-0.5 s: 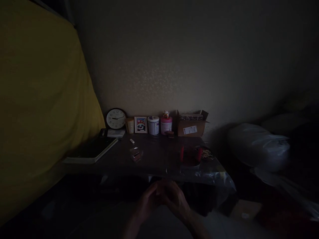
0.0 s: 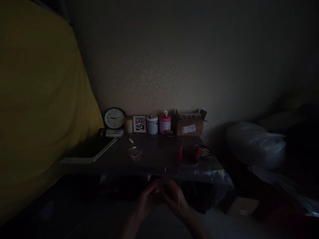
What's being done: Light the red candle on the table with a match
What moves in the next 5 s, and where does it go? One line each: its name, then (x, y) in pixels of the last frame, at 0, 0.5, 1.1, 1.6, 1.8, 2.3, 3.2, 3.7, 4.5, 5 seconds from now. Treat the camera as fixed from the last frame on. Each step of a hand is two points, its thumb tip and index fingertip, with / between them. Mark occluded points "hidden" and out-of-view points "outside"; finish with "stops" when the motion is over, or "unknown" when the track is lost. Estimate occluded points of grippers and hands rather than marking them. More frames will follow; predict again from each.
small matchbox: (159, 188) (160, 187) (161, 187) (162, 186) (161, 186) (163, 196) (160, 202) (160, 205) (160, 198) (160, 200)
left hand: (156, 182)/(163, 181) (156, 182)/(163, 182) (158, 184)/(163, 181) (159, 185)/(165, 181) (158, 184)/(164, 182) (159, 188)/(166, 190) (160, 194)/(166, 197) (162, 196)/(168, 204) (159, 192)/(165, 191) (160, 192)/(165, 193)
right hand: (162, 191)/(158, 183) (163, 192)/(158, 183) (163, 192)/(158, 181) (164, 191)/(159, 183) (164, 190)/(162, 180) (168, 182)/(167, 186) (169, 191)/(166, 194) (169, 196)/(167, 200) (172, 187)/(168, 190) (169, 193)/(165, 194)

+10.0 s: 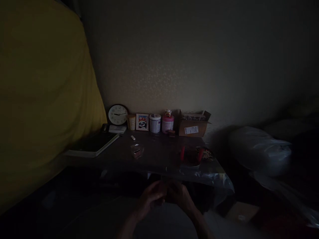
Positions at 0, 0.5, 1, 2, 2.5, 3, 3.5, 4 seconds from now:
right hand: (170, 187)/(166, 186) (169, 187)/(165, 185) (170, 187)/(166, 185) (172, 181)/(171, 182) (169, 183)/(168, 186) (169, 183)/(168, 187) (169, 183)/(168, 187) (172, 187)/(169, 187)

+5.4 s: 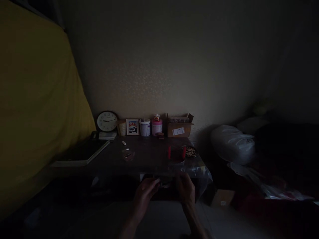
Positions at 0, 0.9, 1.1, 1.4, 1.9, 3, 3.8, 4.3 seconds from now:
small matchbox: (160, 184) (161, 183) (161, 184) (160, 184) (162, 184) (139, 192) (139, 192) (139, 190)
wooden matchstick: hidden hidden hidden hidden hidden (179, 165) (176, 157) (175, 153)
left hand: (155, 181)/(156, 179) (158, 179)/(158, 178) (154, 181)/(155, 180) (153, 182)/(154, 180) (158, 180)/(157, 181) (138, 186)/(139, 183) (140, 187)/(140, 184) (140, 188)/(140, 184)
right hand: (177, 176)/(176, 175) (171, 184)/(166, 184) (176, 176)/(174, 177) (178, 175)/(177, 175) (171, 185)/(167, 183) (182, 166)/(180, 167) (180, 159)/(178, 159) (178, 155)/(178, 155)

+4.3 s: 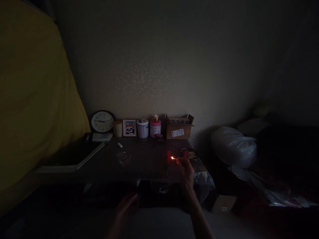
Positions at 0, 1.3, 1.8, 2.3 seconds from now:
wooden matchstick: (175, 159) (171, 150) stops
left hand: (135, 199)/(135, 194) (133, 193)/(136, 191) stops
right hand: (178, 161)/(178, 160) (174, 152)/(174, 152) stops

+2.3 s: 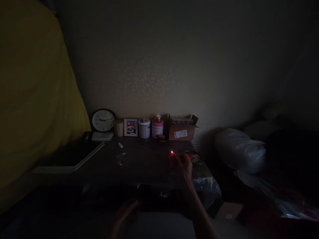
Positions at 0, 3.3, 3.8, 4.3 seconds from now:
small matchbox: (133, 207) (155, 188) (157, 181) (156, 183)
left hand: (134, 202)/(136, 200) (150, 188)/(150, 185) (152, 181)/(154, 178) (154, 184)/(151, 181)

